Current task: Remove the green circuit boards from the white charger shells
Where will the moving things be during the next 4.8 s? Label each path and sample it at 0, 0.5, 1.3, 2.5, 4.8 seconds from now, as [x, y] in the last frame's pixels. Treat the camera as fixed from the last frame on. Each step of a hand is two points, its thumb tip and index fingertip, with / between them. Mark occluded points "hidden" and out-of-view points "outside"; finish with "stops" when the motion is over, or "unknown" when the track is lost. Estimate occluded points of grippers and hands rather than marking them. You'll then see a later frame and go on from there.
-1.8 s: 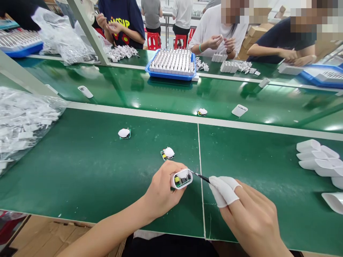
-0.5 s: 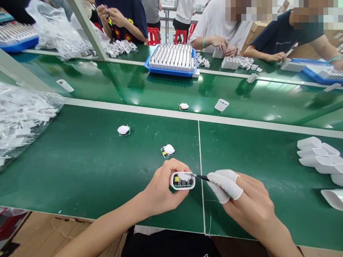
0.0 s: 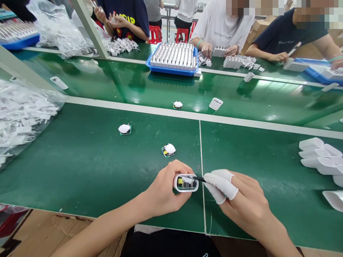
black tweezers: [199, 178] [204, 179] [204, 181] [240, 192] [240, 192]
green circuit board with white pad: [177, 105] [177, 105] [177, 105] [177, 105] [101, 88]
left hand: [191, 185]/[187, 178] [191, 185]/[188, 178] [191, 185]/[189, 179] [189, 184]/[183, 169] [113, 83]/[108, 80]
right hand: [214, 179]/[205, 180] [219, 180]/[210, 180] [214, 181]/[207, 183] [190, 181]/[188, 174] unknown

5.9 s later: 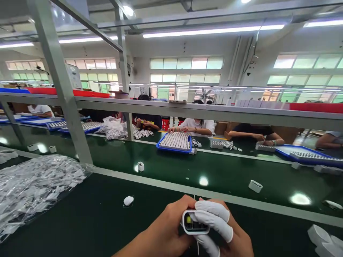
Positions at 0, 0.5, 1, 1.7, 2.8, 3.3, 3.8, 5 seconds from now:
white charger shell with circuit board: [195, 222] [190, 208] [190, 213] [191, 210] [192, 195] [180, 173] [156, 168] [156, 168]
white charger shell: outside outside outside outside outside outside outside [158, 249]
left hand: [197, 229]/[202, 217] [192, 228]/[200, 222] [188, 228]/[198, 227] [192, 229]/[198, 225] [186, 201]/[191, 195] [184, 173]/[181, 167] outside outside/[164, 221]
right hand: [201, 228]/[195, 214] [197, 227]/[194, 215] [197, 229]/[185, 218] [196, 229]/[195, 213] [204, 220]/[202, 217] outside outside unknown

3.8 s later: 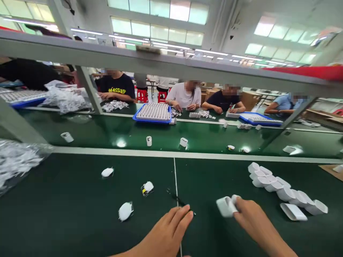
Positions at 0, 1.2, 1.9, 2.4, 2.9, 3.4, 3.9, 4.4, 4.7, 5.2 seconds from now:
white charger shell: [226, 206] hidden [172, 167] [172, 150] [177, 159] [187, 155] hidden hidden [174, 155] hidden
green circuit board with white pad: [147, 188] hidden [192, 152] [181, 180] [176, 183] [179, 183] [171, 170] [167, 172] [173, 176] [171, 171]
left hand: outside/[194, 217] [140, 228]/[136, 185] [182, 182]/[178, 166] [170, 189]/[171, 167] [171, 194]/[173, 172] [169, 192]/[172, 170] [168, 178]/[172, 161] [166, 175]/[171, 162] [166, 175]/[175, 168] [168, 177]/[170, 161]

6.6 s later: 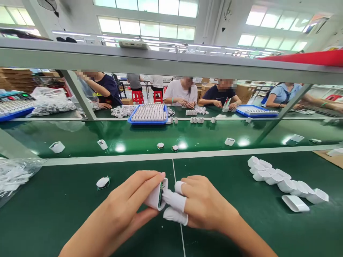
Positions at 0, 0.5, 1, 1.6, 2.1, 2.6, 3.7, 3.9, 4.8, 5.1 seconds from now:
white charger shell: [158, 194] [115, 173] [68, 150] stops
white charger shell: [295, 203] [264, 197] [240, 192] [96, 182] [86, 183] [81, 190] hidden hidden hidden hidden
green circuit board with white pad: [160, 146] [160, 146] [160, 146] [137, 147] [129, 173] stops
green circuit board with white pad: [175, 148] [175, 148] [175, 148] [156, 148] [148, 149] [160, 166] [166, 223] hidden hidden [147, 206]
right hand: [164, 212]/[174, 203] [240, 175]/[242, 175] [232, 182]/[231, 198] [135, 151]/[136, 146] [146, 155]/[145, 151] [158, 169]/[158, 165] [195, 234]/[189, 197] [173, 247]/[172, 223] outside/[152, 219] [154, 219]/[153, 188]

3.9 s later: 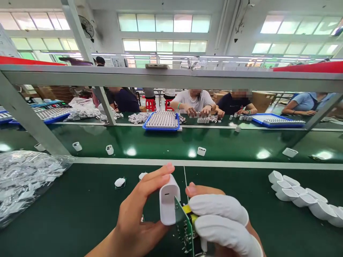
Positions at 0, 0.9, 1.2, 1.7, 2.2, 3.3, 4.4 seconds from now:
black tweezers: [195, 218] [195, 218] [195, 218] [195, 218] [195, 218] hidden [195, 200]
white charger shell: hidden hidden hidden hidden hidden [148, 169] [153, 207]
green circuit board with white pad: hidden hidden [177, 198] [171, 186] [171, 184] [169, 192] [160, 212]
left hand: [174, 206]/[171, 179] [177, 214]/[174, 186] [176, 199]/[174, 175] [177, 187]/[174, 172] [179, 185]/[171, 171] [179, 189]/[170, 185] [176, 218]/[168, 207]
right hand: [193, 247]/[196, 218] [172, 254]/[177, 213] [174, 219]/[175, 188] [173, 202]/[169, 165] [177, 194]/[176, 164] [175, 202]/[170, 189] [194, 203]/[190, 203]

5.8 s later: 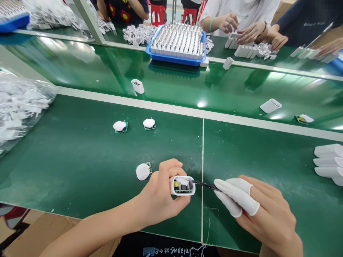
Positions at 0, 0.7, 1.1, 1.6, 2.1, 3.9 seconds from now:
black tweezers: [205, 185] [203, 185] [202, 188] [197, 157] stops
white charger shell: [183, 186] [183, 186] [185, 190] [180, 173] [216, 155] [176, 87]
green circuit board with white pad: [183, 187] [183, 188] [185, 192] [180, 166] hidden hidden
left hand: [183, 184]/[188, 176] [184, 184]/[188, 183] [187, 188]/[190, 180] [182, 190]/[178, 160] [179, 167]/[182, 155] [192, 182]/[186, 166]
right hand: [220, 187]/[213, 183] [218, 186]/[213, 182] [215, 189]/[210, 187] [205, 161]/[199, 156] [219, 152]/[205, 153] [207, 138]/[204, 136]

